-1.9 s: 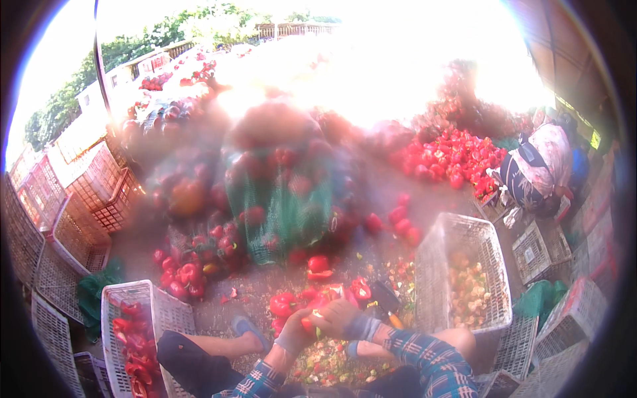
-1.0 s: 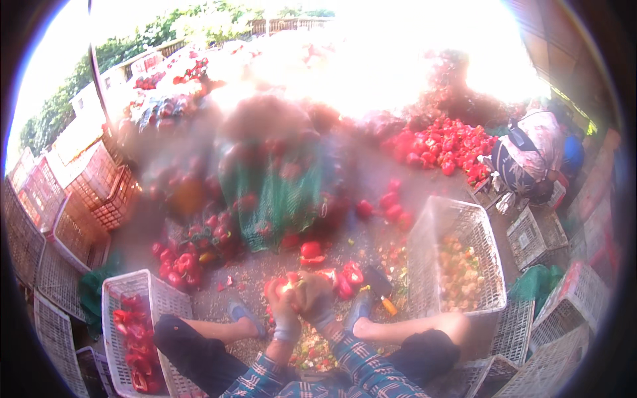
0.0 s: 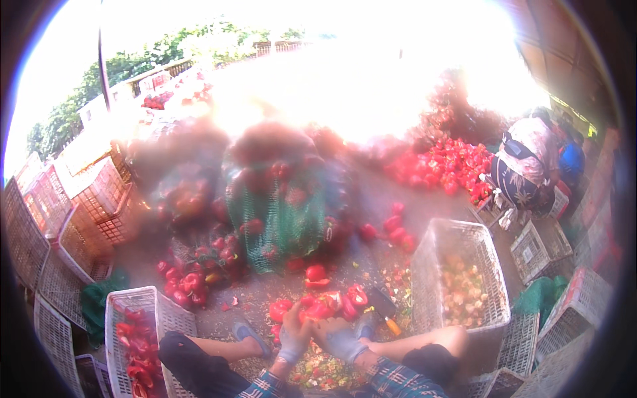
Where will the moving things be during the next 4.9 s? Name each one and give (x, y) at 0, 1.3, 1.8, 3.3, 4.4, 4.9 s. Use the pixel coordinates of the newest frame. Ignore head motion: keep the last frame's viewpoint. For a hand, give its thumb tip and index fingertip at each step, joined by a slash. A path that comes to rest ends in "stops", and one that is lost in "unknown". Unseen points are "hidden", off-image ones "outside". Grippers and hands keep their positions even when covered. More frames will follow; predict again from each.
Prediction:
red bell pepper: (310, 316) (156, 281) hidden hidden hidden hidden
red bell pepper: hidden (321, 308) (312, 311) (270, 327) (244, 312) (278, 324)
left hand: (309, 321)/(297, 304) (171, 294)/(180, 288) (255, 320)/(265, 320) (275, 326)/(282, 323) (254, 317)/(246, 301) (286, 323)/(286, 317)
right hand: (319, 333)/(315, 327) (444, 277)/(446, 276) (323, 314)/(316, 308) (301, 319)/(301, 317) (269, 313)/(272, 310) (294, 327)/(294, 321)

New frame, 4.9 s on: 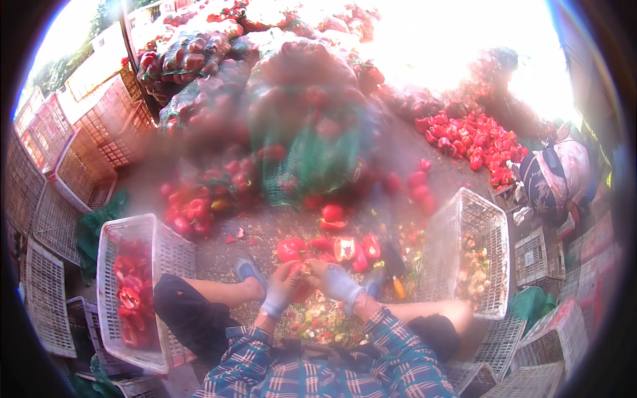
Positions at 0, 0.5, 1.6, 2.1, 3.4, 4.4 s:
red bell pepper: (291, 250) (291, 250) (292, 252) (290, 253) (294, 272) (135, 247)
left hand: (299, 269)/(300, 262) (304, 275)/(305, 270) (248, 267)/(259, 267) (264, 263)/(272, 269) (287, 274)/(303, 270) (136, 262)/(143, 234)
right hand: (309, 275)/(309, 267) (316, 270)/(321, 269) (299, 252)/(307, 252) (299, 261)/(299, 260) (305, 286)/(296, 274) (471, 254)/(462, 250)

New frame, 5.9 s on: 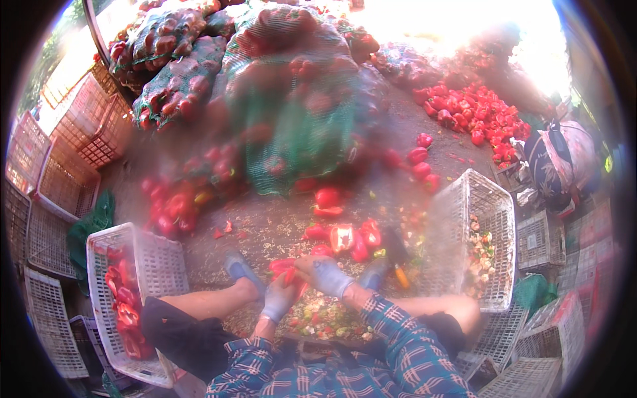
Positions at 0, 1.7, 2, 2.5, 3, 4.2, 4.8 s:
red bell pepper: hidden (262, 271) (260, 261) (259, 274) (288, 283) (292, 295) (292, 301)
left hand: (291, 285)/(292, 274) (255, 279)/(264, 277) (254, 256)/(264, 248) (255, 272)/(250, 251) (285, 289)/(271, 267) (290, 284)/(288, 269) (289, 291)/(293, 273)
right hand: (301, 273)/(299, 266) (265, 270)/(267, 255) (269, 244)/(269, 227) (286, 269)/(290, 232) (292, 278)/(297, 249) (294, 282)/(299, 263) (300, 276)/(307, 267)

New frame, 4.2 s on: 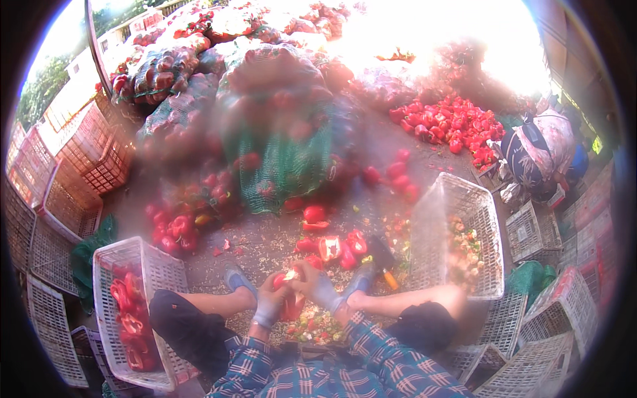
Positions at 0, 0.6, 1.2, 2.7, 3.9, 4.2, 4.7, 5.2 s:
red bell pepper: (315, 262) (315, 262) (315, 262) (315, 262) (286, 272) (296, 267) (283, 274) (290, 275)
left hand: (289, 286)/(286, 273) (289, 294)/(292, 278) (301, 289)/(297, 278) (162, 288)/(149, 268) (282, 281)/(277, 270) (277, 276)/(281, 269) (282, 281)/(274, 262) (290, 288)/(275, 265)
right hand: (292, 282)/(296, 267) (299, 284)/(305, 275) (304, 279)/(306, 271) (343, 253)/(356, 239) (302, 282)/(301, 261) (315, 266)/(315, 244) (302, 279)/(299, 257) (309, 279)/(311, 268)

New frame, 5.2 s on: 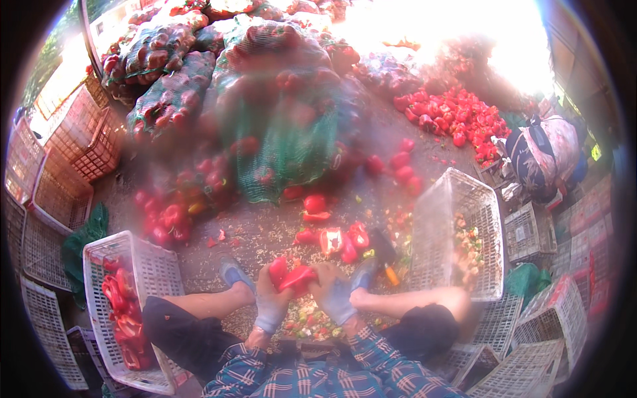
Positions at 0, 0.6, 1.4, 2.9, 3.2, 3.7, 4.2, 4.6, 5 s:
red bell pepper: (291, 276) (264, 267) hidden hidden hidden hidden hidden hidden hidden
red pepper half: (348, 251) (347, 251) (346, 251) (275, 290) (278, 279) (295, 286) (299, 288) (257, 273) (76, 332)
red pepper half with white pith: (330, 240) (330, 240) (330, 240) (309, 251) (284, 268) (295, 269) (299, 270) (251, 253) (68, 322)
red pepper half: (358, 236) (358, 236) (358, 236) (358, 236) (358, 236) (358, 236) (358, 236) (307, 223) (76, 298)
left hand: (290, 287)/(274, 263) (259, 272)/(260, 256) (164, 270)/(162, 260) (265, 279)/(272, 278) (287, 277)/(282, 271) (292, 277)/(293, 263) (294, 278)/(296, 267) (245, 261)/(244, 249) (108, 291)/(99, 282)
right hand: (310, 278)/(312, 266) (353, 247)/(348, 247) (340, 259)/(351, 243) (315, 262)/(317, 248) (293, 278)/(293, 268) (429, 227)/(431, 227) (360, 247)/(363, 242) (293, 236)/(300, 228) (99, 315)/(90, 301)

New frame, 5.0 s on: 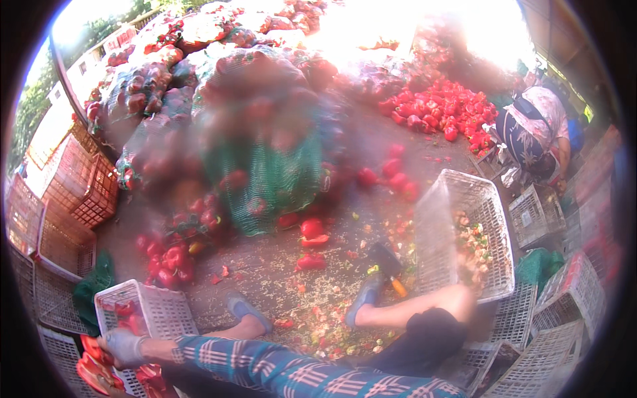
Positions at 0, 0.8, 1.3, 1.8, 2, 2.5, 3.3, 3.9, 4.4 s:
red pepper half: (311, 262) (306, 266) (265, 287) (264, 310) (270, 315) (283, 312) (288, 333) (279, 316) (283, 327)
left hand: (124, 340)/(115, 331) (142, 360)/(140, 355) (233, 308)/(242, 296) (266, 313)/(260, 302) (274, 316)/(269, 306) (282, 316)/(279, 308) (296, 321)/(289, 311) (267, 306)/(273, 303) (267, 303)/(272, 303)
right hand: (119, 362)/(108, 350) (309, 266)/(310, 255) (273, 289)/(259, 274) (282, 311)/(278, 278) (281, 318)/(279, 290) (287, 311)/(291, 296) (294, 324)/(291, 312) (276, 315)/(283, 304) (274, 316)/(278, 301)

